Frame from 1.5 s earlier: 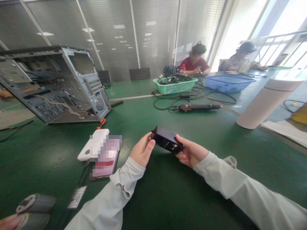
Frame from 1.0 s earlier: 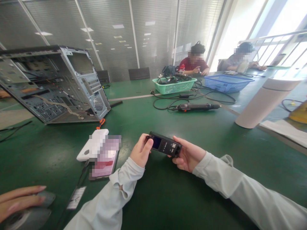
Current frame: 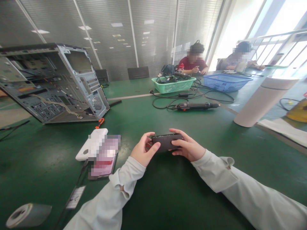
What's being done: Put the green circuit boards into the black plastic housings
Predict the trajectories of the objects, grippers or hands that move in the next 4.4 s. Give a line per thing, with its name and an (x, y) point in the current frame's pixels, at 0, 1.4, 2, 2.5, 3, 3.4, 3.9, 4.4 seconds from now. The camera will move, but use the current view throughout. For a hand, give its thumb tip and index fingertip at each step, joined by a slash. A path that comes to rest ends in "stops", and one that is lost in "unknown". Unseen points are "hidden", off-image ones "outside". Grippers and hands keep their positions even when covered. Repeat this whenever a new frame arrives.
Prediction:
black plastic housing: (166, 142) (166, 145) (165, 148) (165, 148) (165, 154) (168, 160) (168, 164) hidden
green circuit board: (166, 135) (165, 143) (164, 146) (165, 145) (165, 144) (164, 146) (161, 148) hidden
left hand: (159, 143)/(155, 135) (158, 145)/(155, 141) (158, 149)/(156, 145) (159, 147)/(157, 143) (159, 143)/(157, 141) (161, 146)/(158, 145) (158, 141)/(157, 147) unknown
right hand: (171, 142)/(170, 130) (166, 149)/(167, 140) (164, 151)/(166, 141) (165, 151)/(166, 141) (165, 151)/(166, 143) (167, 151)/(167, 148) (166, 155)/(163, 141) unknown

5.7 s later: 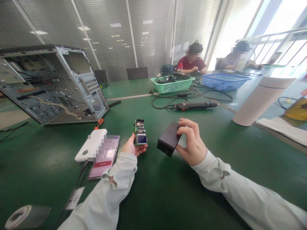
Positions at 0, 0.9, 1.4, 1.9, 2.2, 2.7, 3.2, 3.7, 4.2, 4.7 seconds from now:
black plastic housing: (170, 139) (180, 136) (277, 147) (283, 149) (289, 152) stops
green circuit board: (140, 132) (140, 132) (141, 133) (141, 133) (143, 134) (158, 143) (163, 147) (162, 143) (177, 136) (172, 137)
left hand: (135, 134)/(144, 134) (134, 134)/(144, 135) (134, 134)/(144, 135) (135, 135)/(145, 135) (141, 135)/(154, 137) (159, 145)/(157, 140) (164, 154)/(161, 140) (149, 141)/(150, 130) (147, 138)/(153, 136) (149, 139)/(153, 140)
right hand: (178, 140)/(177, 134) (180, 133)/(168, 140) (262, 147)/(269, 138) unknown

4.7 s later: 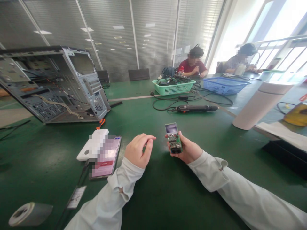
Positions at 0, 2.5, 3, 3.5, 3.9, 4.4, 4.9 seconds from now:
black plastic housing: (287, 155) hidden hidden (254, 142) (161, 141) (162, 142) (165, 140)
green circuit board: (174, 139) hidden hidden (254, 135) (160, 138) (160, 140) hidden
left hand: (151, 140)/(155, 141) (153, 141)/(157, 142) (152, 142)/(157, 142) (152, 142)/(156, 140) (157, 146)/(155, 131) (159, 146)/(152, 139) (160, 149)/(156, 131)

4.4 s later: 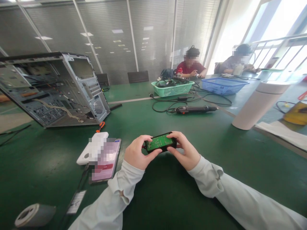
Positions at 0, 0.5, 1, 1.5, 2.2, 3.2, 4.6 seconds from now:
black plastic housing: (161, 144) (164, 143) (166, 148) (166, 142) (168, 145) (168, 154) (169, 154)
green circuit board: (160, 142) hidden hidden hidden (166, 145) (164, 146) (148, 140)
left hand: (159, 148)/(151, 142) (160, 151)/(155, 133) (153, 138)/(154, 151) (163, 149)/(155, 139) (162, 154)/(157, 142) (159, 145)/(154, 148) (142, 136)/(150, 145)
right hand: (170, 148)/(168, 139) (170, 140)/(172, 140) (173, 140)/(173, 154) (169, 141)/(169, 137) (172, 152)/(174, 138) (168, 151)/(168, 143) (168, 144)/(167, 147)

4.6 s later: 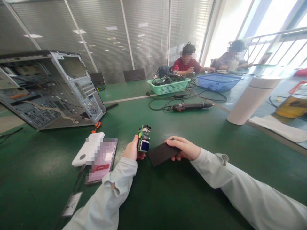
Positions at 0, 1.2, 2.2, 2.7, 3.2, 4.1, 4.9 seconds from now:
black plastic housing: (164, 152) (163, 139) (182, 140) (292, 149) (277, 147) stops
green circuit board: (144, 139) (132, 136) (132, 135) (133, 135) (136, 135) (156, 149) (157, 140)
left hand: (138, 135)/(146, 143) (128, 136)/(139, 136) (128, 136)/(140, 135) (128, 136)/(140, 135) (133, 136)/(145, 138) (160, 153)/(154, 145) (130, 132)/(139, 131)
right hand: (164, 142)/(163, 145) (166, 154)/(168, 140) (188, 136)/(185, 147) (285, 153)/(296, 148) unknown

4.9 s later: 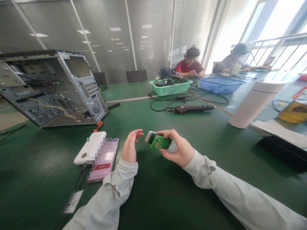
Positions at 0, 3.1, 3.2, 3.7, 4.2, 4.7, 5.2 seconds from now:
black plastic housing: (283, 153) (261, 148) (234, 142) (146, 145) (153, 140) (163, 143) (162, 144)
green circuit board: (160, 141) (261, 140) (234, 137) (151, 142) (155, 138) hidden hidden
left hand: (133, 132)/(141, 131) (140, 135)/(147, 137) (143, 136)/(148, 138) (139, 137)/(144, 133) (144, 138)/(145, 130) (153, 144)/(153, 140) (153, 143)/(152, 143)
right hand: (162, 149)/(164, 140) (254, 148)/(258, 141) (238, 148)/(239, 138) (154, 150)/(154, 138) (159, 145)/(162, 133) (165, 134)/(166, 140) (167, 135)/(166, 147)

